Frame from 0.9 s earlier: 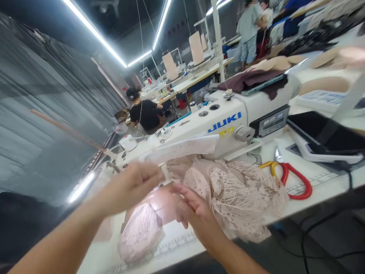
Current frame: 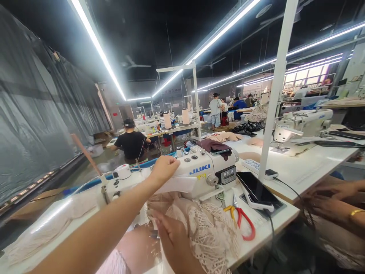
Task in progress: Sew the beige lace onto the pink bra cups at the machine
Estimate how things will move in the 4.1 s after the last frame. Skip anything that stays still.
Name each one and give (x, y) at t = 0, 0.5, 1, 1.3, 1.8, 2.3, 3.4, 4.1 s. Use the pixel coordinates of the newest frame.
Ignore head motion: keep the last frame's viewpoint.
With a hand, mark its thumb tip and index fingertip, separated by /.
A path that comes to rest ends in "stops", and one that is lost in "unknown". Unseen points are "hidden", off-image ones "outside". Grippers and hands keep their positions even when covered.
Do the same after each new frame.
thin pale sewing thread: (163, 194) (155, 189) (153, 190) (154, 188) (153, 190) (160, 189) (159, 183) (157, 184)
left hand: (180, 162)/(176, 171) (162, 163)/(161, 168) (154, 171)/(153, 174) (155, 164)/(155, 167) (152, 169)/(152, 173) (159, 168)/(159, 172) (158, 162)/(158, 165) (152, 165)/(152, 168)
right hand: (160, 221)/(150, 214) (157, 230)/(153, 218) (157, 240)/(153, 234) (158, 239)/(154, 234) (166, 235)/(160, 231) (167, 232)/(162, 228) stops

